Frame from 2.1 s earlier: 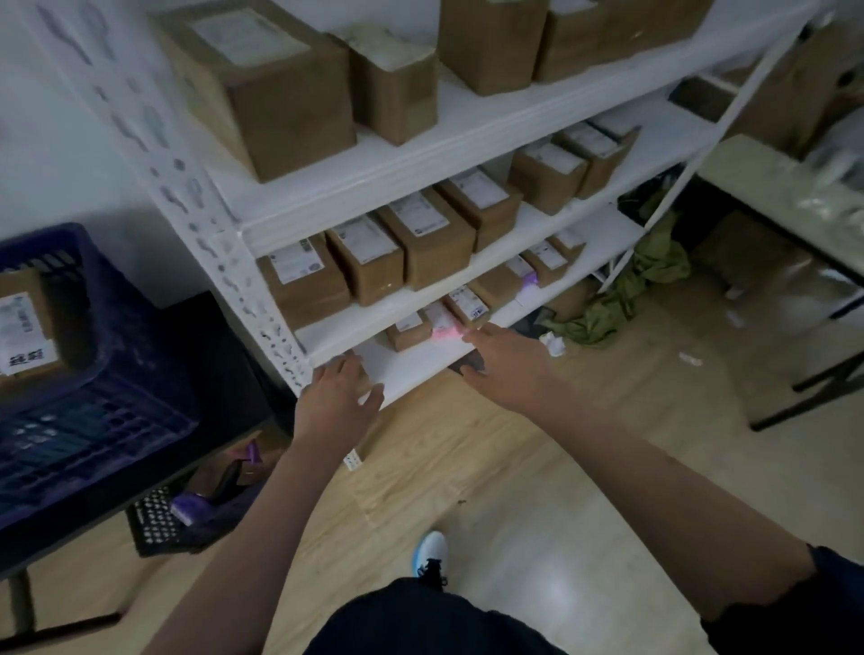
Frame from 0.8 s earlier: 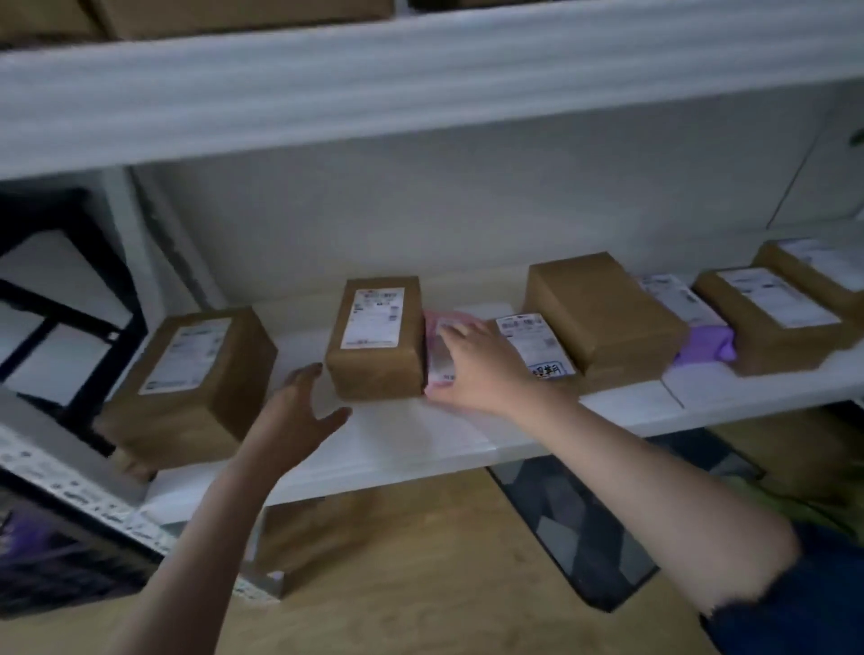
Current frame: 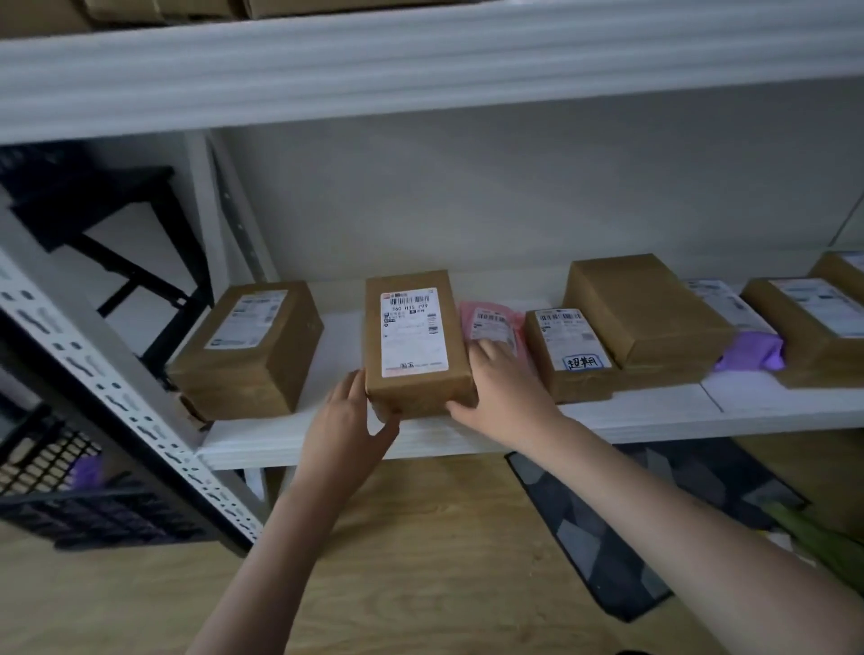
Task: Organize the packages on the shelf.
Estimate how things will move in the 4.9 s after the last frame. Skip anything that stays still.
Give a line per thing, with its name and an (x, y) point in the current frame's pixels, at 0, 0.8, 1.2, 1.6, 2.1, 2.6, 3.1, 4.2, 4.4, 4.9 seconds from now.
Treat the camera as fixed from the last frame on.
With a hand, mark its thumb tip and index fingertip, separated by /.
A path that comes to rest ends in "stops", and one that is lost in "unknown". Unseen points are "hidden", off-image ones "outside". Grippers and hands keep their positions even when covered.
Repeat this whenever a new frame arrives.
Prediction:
medium brown cardboard box with white label: (416, 343) (393, 372) (341, 359) stops
pink plastic mailer bag: (493, 330) (493, 330) (493, 330) (493, 330) (493, 330) (491, 350) (481, 407) (480, 369) (467, 373) (446, 366)
left hand: (397, 418)/(379, 376) (375, 447)/(364, 402) (325, 422)/(315, 386) (342, 459)/(308, 429) (484, 429)/(459, 385) (489, 403)/(467, 371) (480, 461)/(453, 414) (490, 459)/(461, 398) (482, 442)/(459, 403) (442, 423)/(424, 395)
right hand: (442, 400)/(458, 342) (420, 427)/(431, 366) (365, 407)/(382, 361) (414, 422)/(426, 376) (509, 403)/(523, 355) (496, 398)/(503, 378) (506, 475)/(518, 425) (501, 453)/(514, 384) (483, 441)/(489, 385) (464, 423)/(477, 397)

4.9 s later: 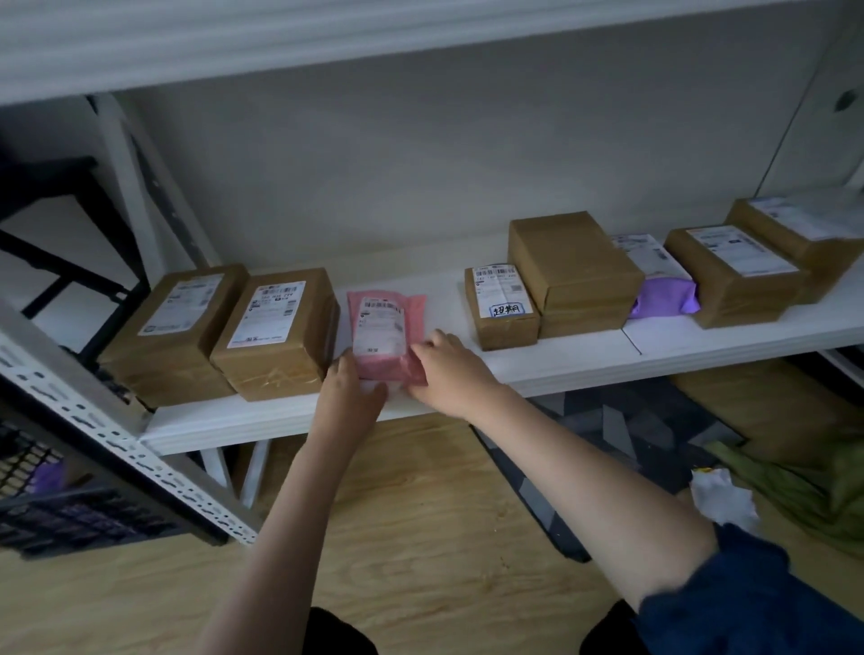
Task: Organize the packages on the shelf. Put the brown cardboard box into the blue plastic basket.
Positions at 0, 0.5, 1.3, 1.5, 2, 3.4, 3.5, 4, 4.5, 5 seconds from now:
small brown cardboard box with blue-outlined handwritten sticker: (501, 304) (501, 304) (500, 302) (496, 301) (507, 338) outside outside hidden hidden outside
left hand: (381, 388)/(364, 364) (476, 394)/(454, 356) (490, 351)/(464, 315) (505, 347)/(482, 314) (516, 390)/(483, 342) outside outside unknown
right hand: (401, 386)/(415, 361) (553, 378)/(560, 356) (520, 343)/(541, 343) (512, 344)/(527, 331) (525, 384)/(525, 342) outside outside unknown

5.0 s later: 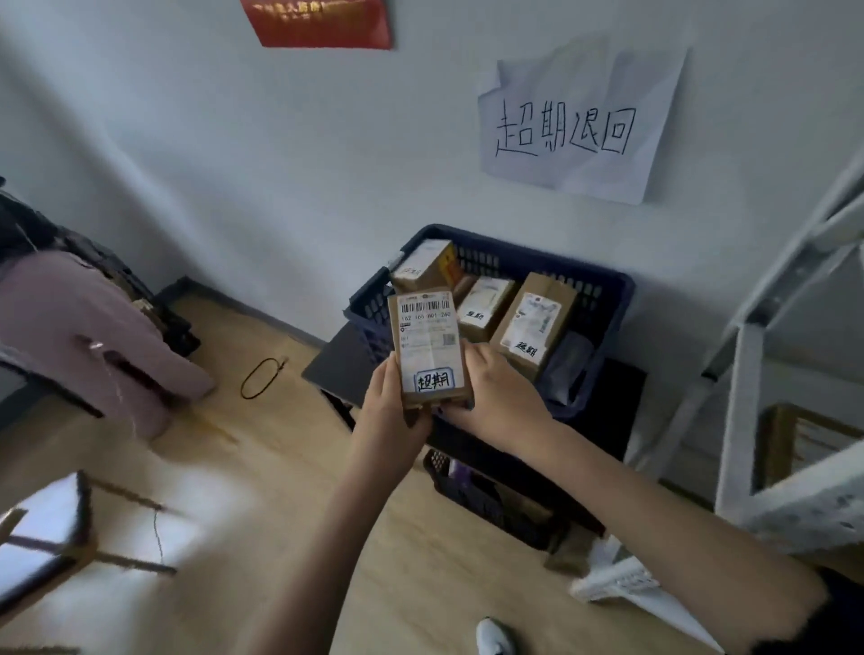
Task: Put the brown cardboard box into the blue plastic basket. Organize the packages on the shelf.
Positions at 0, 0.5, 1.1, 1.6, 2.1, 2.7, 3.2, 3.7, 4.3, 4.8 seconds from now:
small brown cardboard box with blue-outlined handwritten sticker: (429, 346) (457, 295) (487, 289) (485, 282) (469, 277) (469, 277) (469, 277) hidden hidden hidden
left hand: (434, 408)/(407, 345) (423, 319)/(431, 281) (455, 306)/(469, 280) (452, 298)/(459, 269) (427, 336)/(443, 301) (483, 466)/(498, 421) outside outside outside outside
right hand: (438, 402)/(455, 339) (434, 327)/(464, 298) (471, 309)/(493, 294) (477, 310)/(501, 295) (474, 359)/(504, 341) (583, 531)/(629, 502) outside outside unknown

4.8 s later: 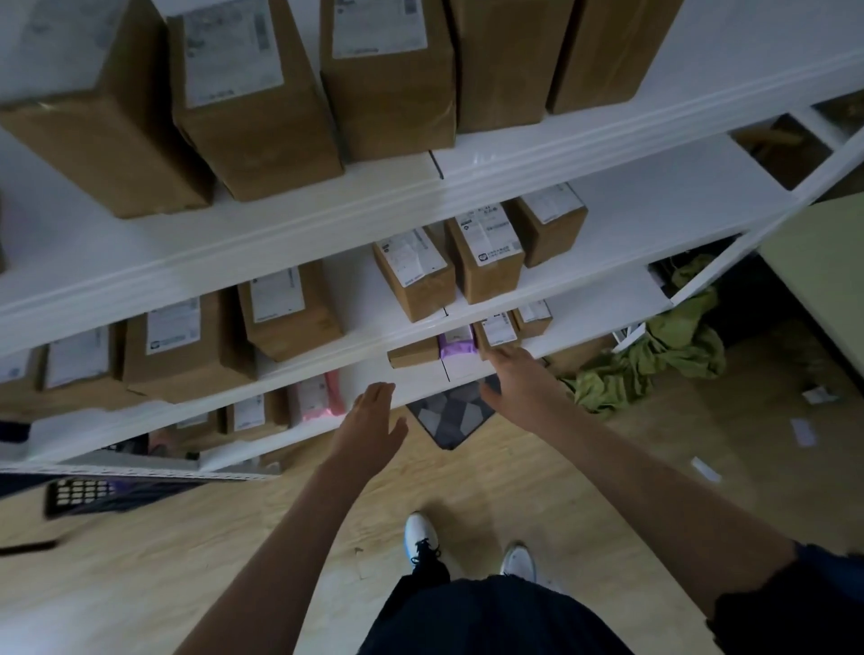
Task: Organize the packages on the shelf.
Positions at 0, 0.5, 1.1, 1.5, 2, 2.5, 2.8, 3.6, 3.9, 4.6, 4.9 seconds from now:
large taped brown cardboard box: (413, 352) (413, 352) (413, 352) (412, 329) (412, 367) (404, 367) (387, 367) (419, 363) (411, 359) (397, 357) (381, 365)
left hand: (403, 417)/(393, 384) (420, 377)/(402, 356) (403, 359)/(396, 341) (403, 357)/(390, 336) (411, 400)/(391, 380) (395, 406)/(381, 390) (385, 408)/(365, 396) (424, 388)/(407, 366) (408, 391)/(394, 374) (393, 390)/(380, 368) (381, 404)/(364, 389)
right hand: (484, 383)/(487, 359) (463, 361)/(472, 330) (446, 353)/(456, 335) (437, 355)/(443, 335) (440, 394)/(442, 374) (433, 398)/(439, 386) (416, 394)/(421, 379) (440, 390)/(440, 381) (436, 391)/(440, 378) (419, 391)/(424, 379) (403, 397)/(410, 381)

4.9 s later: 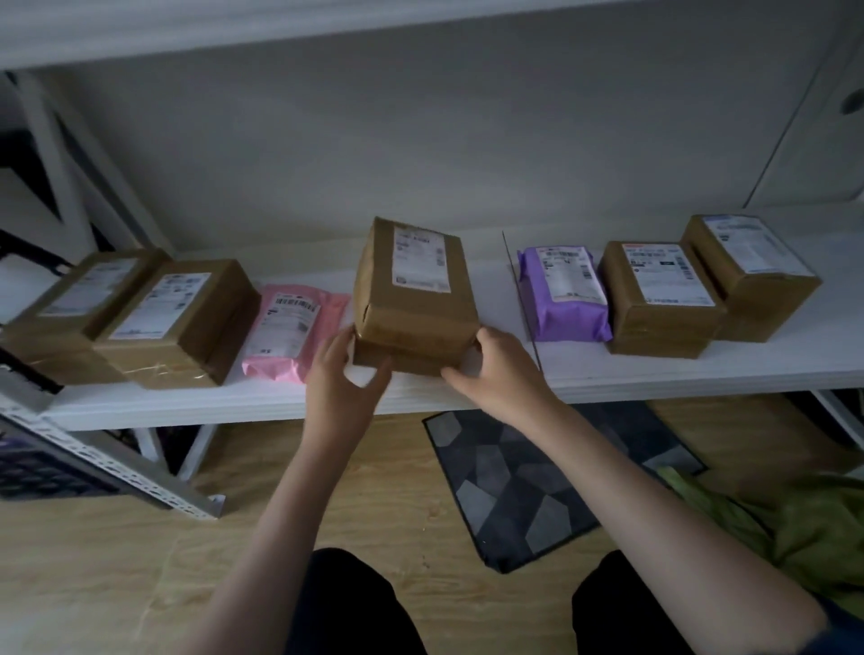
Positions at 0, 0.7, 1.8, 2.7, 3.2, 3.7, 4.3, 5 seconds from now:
large taped brown cardboard box: (416, 296) (442, 317) (432, 322) (358, 311) stops
left hand: (392, 363)/(368, 326) (419, 389)/(393, 332) (423, 398)/(394, 334) (396, 440)/(387, 414) (556, 360)/(519, 310) (572, 339)/(527, 294) (590, 329)/(559, 292) (606, 364)/(564, 308)
right hand: (441, 370)/(463, 349) (473, 387)/(483, 334) (457, 386)/(480, 316) (552, 355)/(561, 332) (581, 370)/(588, 331) (598, 340)/(609, 319) (592, 322)/(591, 315) (617, 360)/(635, 315)

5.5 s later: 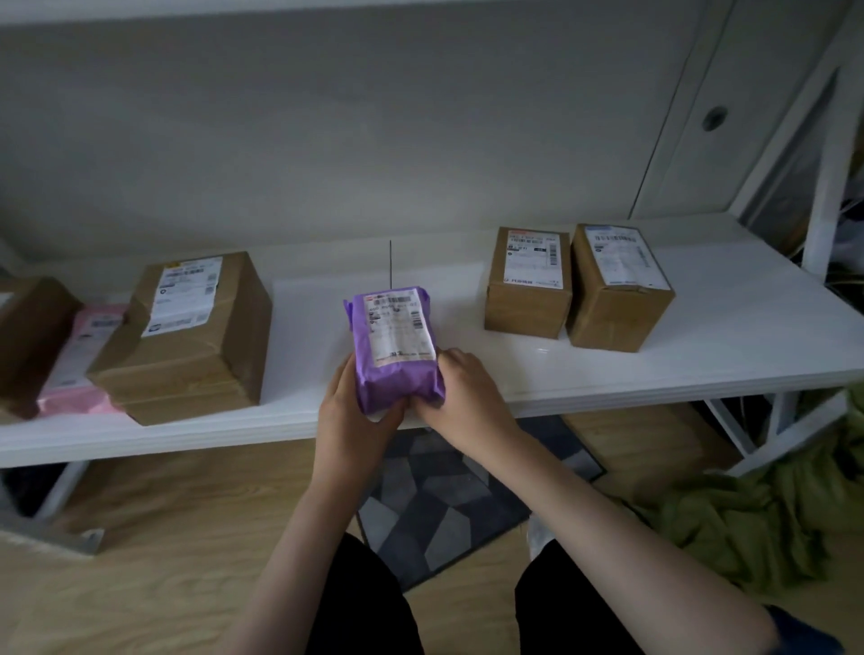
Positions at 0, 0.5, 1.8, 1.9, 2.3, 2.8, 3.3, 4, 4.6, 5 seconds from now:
purple plastic mailer bag: (396, 346) (309, 340) stops
small brown cardboard box with red-logo label: (529, 281) (529, 281) (529, 281) (529, 281) (537, 280) (538, 317) (557, 298) (504, 324) (424, 325) (433, 324)
left hand: (409, 401)/(373, 351) (303, 402)/(252, 355) (495, 331)/(460, 285) (504, 332)/(465, 290) (545, 327)/(526, 291) (529, 375)/(501, 323) (536, 380)/(507, 319) (493, 384)/(467, 332) (417, 403)/(366, 347) (490, 414)/(476, 378)
right hand: (413, 393)/(427, 371) (364, 393)/(371, 352) (546, 345)/(558, 317) (546, 343)/(560, 307) (540, 331)/(548, 286) (553, 373)/(565, 319) (575, 377)/(590, 321) (520, 372)/(527, 326) (466, 382)/(470, 337) (629, 368)/(631, 333)

